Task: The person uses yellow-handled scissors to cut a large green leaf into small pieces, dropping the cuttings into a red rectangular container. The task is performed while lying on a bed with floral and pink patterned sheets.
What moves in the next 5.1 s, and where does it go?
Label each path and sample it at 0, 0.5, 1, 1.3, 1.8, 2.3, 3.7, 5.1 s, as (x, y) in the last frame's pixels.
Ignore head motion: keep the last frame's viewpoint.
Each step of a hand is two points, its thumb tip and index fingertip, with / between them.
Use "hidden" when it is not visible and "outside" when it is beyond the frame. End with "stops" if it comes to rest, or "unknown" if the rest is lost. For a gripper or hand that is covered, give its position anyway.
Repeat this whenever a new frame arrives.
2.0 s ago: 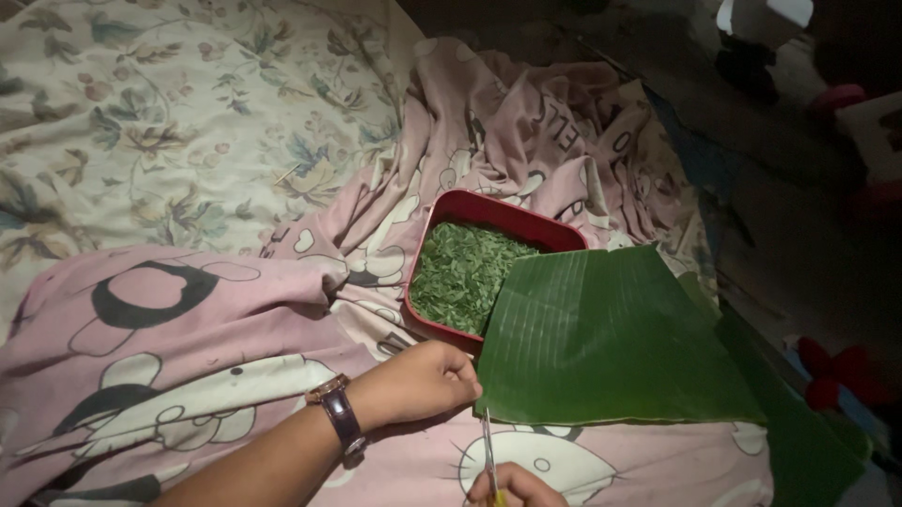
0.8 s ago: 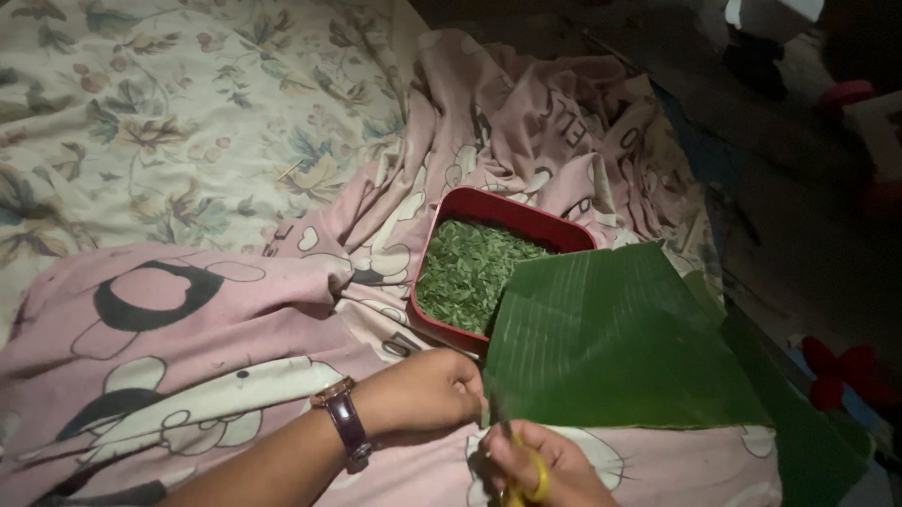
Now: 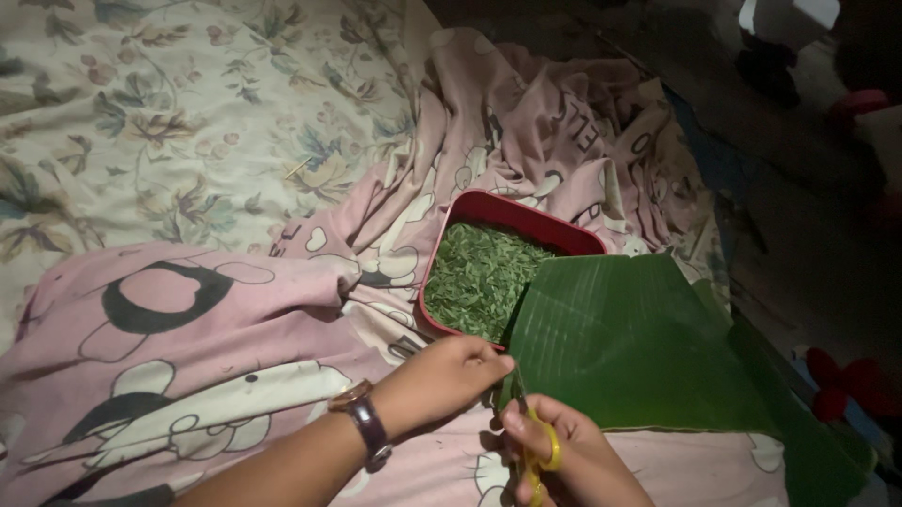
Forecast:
yellow-handled scissors: (527, 420) (539, 462) (545, 409) (547, 409) (564, 349) (524, 339) (514, 320) (508, 324)
narrow green leaf strip: (502, 386) (489, 377) (445, 328) (451, 321) (469, 297) (478, 303) stops
left hand: (508, 368)/(493, 384) (491, 360)/(486, 372) (453, 292)/(458, 305) (450, 293)/(441, 300) (478, 311)/(479, 275) (469, 307)/(481, 326) (468, 315)/(473, 331) (468, 311)/(474, 332)
right hand: (509, 413)/(511, 436) (524, 478)/(524, 469) (531, 392)/(531, 410) (531, 396)/(528, 413) (537, 357)/(533, 347) (505, 344)/(499, 338) (495, 316)/(489, 321) (483, 326)/(482, 330)

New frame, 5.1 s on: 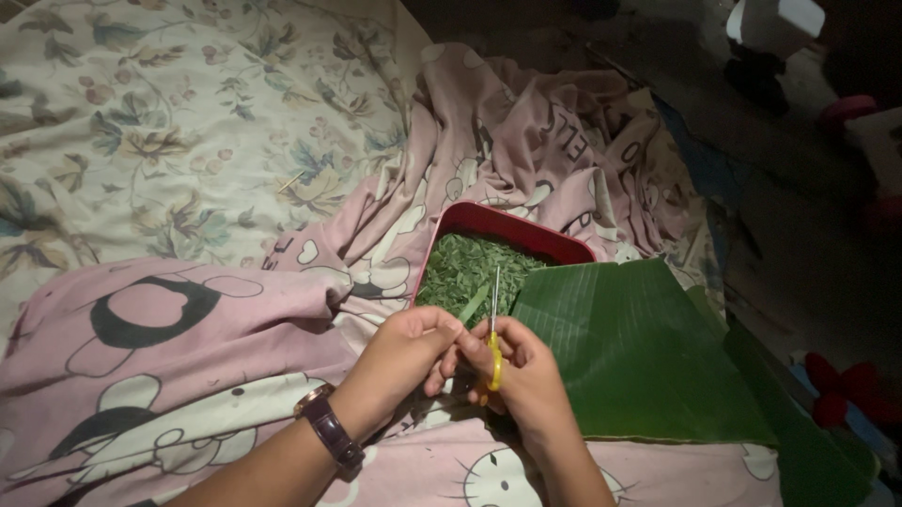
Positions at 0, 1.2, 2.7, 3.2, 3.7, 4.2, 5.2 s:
yellow-handled scissors: (495, 335) (482, 346) (483, 351) (473, 359) (484, 352) (484, 355) (477, 352)
right hand: (468, 338)/(469, 341) (459, 350)/(460, 344) (453, 364)/(458, 355) (451, 377)/(456, 361) (456, 373)/(463, 358) (458, 373)/(463, 356) (452, 363)/(460, 357)

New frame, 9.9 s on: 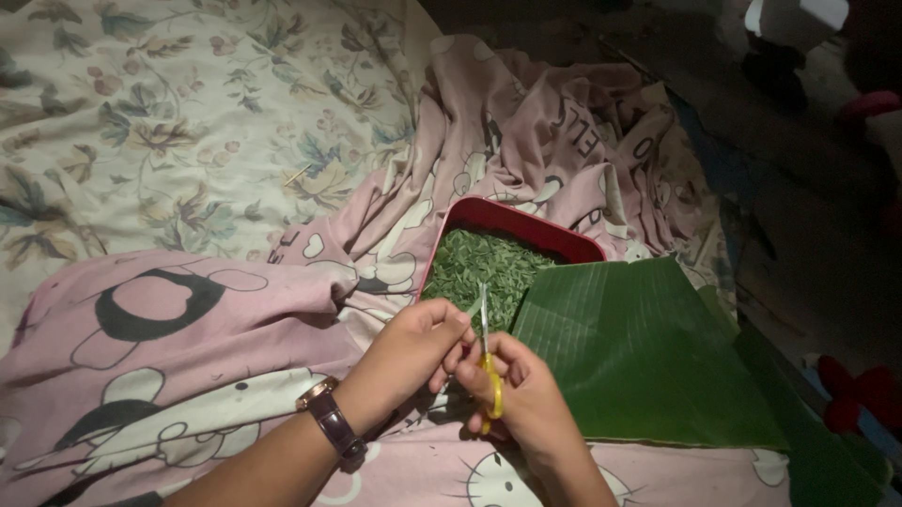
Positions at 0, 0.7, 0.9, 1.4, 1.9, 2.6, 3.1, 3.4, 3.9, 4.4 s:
yellow-handled scissors: (488, 356) (487, 358) (480, 362) (484, 364) (487, 360) (484, 360) (482, 362) (477, 365) (474, 365) (470, 367)
left hand: (462, 317)/(467, 340) (462, 316)/(467, 340) (462, 316)/(466, 340) (463, 315)/(466, 339) (459, 316)/(458, 324) (459, 323)/(460, 331) (459, 323)/(458, 330) stops
right hand: (467, 361)/(473, 368) (460, 370)/(467, 369) (455, 374)/(464, 370) (455, 384)/(464, 375) (460, 374)/(469, 369) (458, 374)/(469, 368) (452, 374)/(467, 374) (445, 378)/(463, 375) stops

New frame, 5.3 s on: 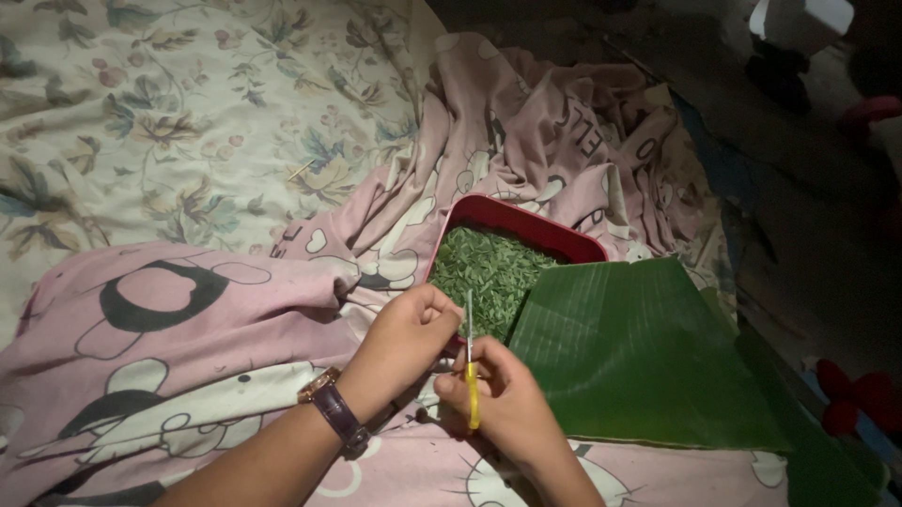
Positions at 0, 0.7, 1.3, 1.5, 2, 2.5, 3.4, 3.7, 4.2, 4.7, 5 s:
yellow-handled scissors: (471, 363) (468, 366) (466, 368) (467, 368) (464, 369) (464, 368) (488, 356) (487, 373) (497, 392) (472, 435) (482, 475)
left hand: (457, 313)/(456, 321) (457, 311)/(454, 321) (456, 314)/(451, 320) (455, 313)/(451, 320) (453, 302)/(453, 311) (456, 317)/(455, 322) (473, 314)/(471, 338) (472, 312)/(477, 327) (455, 291)/(450, 312) (464, 323)/(463, 319) (466, 340)/(465, 339)
right hand: (440, 378)/(457, 372) (438, 383)/(454, 376) (435, 388)/(453, 377) (436, 388)/(453, 377) (431, 384)/(447, 369) (428, 385)/(447, 365) (483, 356)/(469, 355) (487, 374)/(469, 372) (498, 388)/(477, 388) (444, 455)/(452, 437) (458, 503)/(471, 495)

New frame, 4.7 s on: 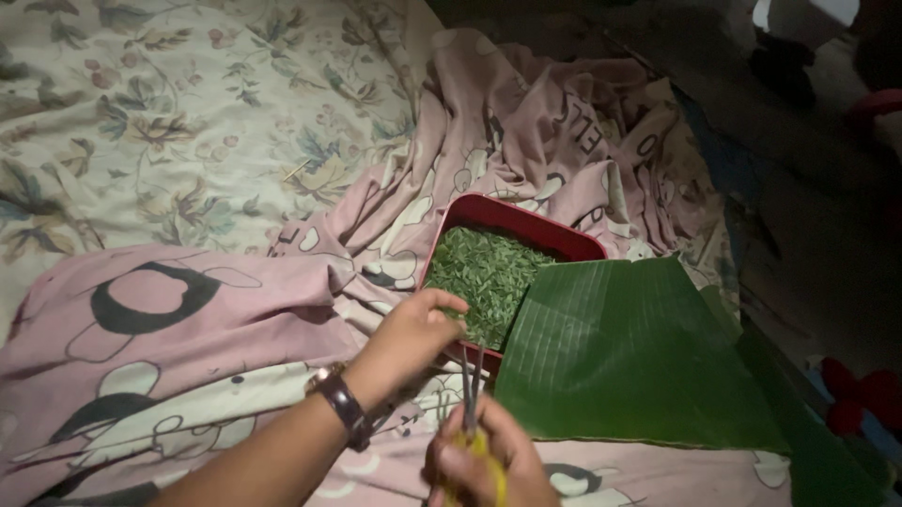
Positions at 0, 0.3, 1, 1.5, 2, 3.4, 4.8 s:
yellow-handled scissors: (472, 430) (482, 470) (491, 462) (490, 459) (495, 453) hidden (523, 441)
large green banana leaf: (637, 356) (637, 356) (631, 345) (627, 346) (624, 349) (618, 359) (611, 358)
left hand: (464, 319)/(463, 315) (466, 336)/(465, 334) (493, 395)/(484, 404) (487, 398)/(477, 405) (483, 406)/(474, 410) (493, 393)/(485, 402) (494, 401)/(485, 413)
right hand: (444, 449)/(452, 431) (459, 497)/(471, 490) (458, 478)/(475, 482) (457, 474)/(475, 477) (468, 461)/(476, 468) unknown

